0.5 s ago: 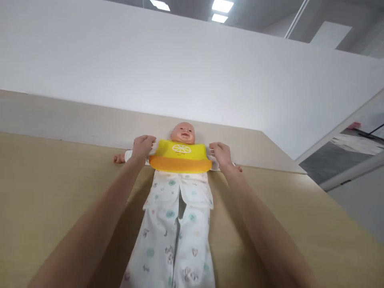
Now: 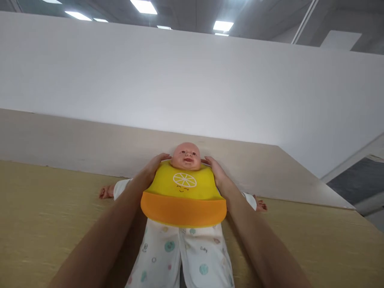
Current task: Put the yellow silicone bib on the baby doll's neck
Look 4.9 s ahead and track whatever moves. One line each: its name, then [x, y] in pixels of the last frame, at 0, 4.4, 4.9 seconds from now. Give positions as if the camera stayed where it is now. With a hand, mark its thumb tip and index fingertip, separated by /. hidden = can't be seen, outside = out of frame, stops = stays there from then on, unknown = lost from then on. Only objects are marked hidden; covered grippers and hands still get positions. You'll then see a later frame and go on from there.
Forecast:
yellow silicone bib with orange pocket: [184, 190] outside outside
left hand: [171, 157]/[174, 160] outside/[154, 267] outside/[156, 254]

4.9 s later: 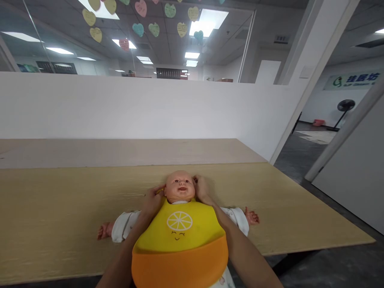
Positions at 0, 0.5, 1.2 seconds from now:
left hand: [164, 192]/[168, 186] [164, 185]/[163, 179] [168, 204]/[168, 184]

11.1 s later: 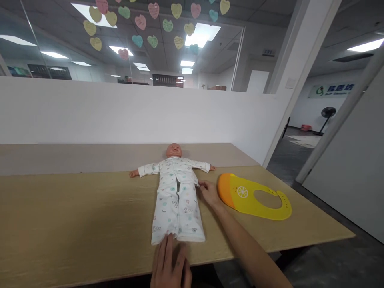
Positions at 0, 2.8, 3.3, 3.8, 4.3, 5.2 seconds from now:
right hand: [201, 188]/[197, 185] [200, 193]/[196, 189] [199, 194]/[196, 190] stops

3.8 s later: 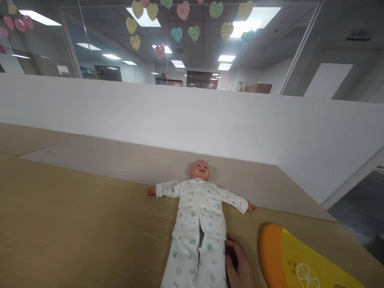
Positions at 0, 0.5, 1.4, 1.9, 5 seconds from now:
yellow silicone bib with orange pocket: [309, 268] [309, 268] [309, 268] [309, 268] outside
right hand: [226, 255]/[222, 245] [227, 257]/[221, 248] [226, 256]/[220, 249] [226, 256]/[220, 250] [266, 265]/[249, 229]

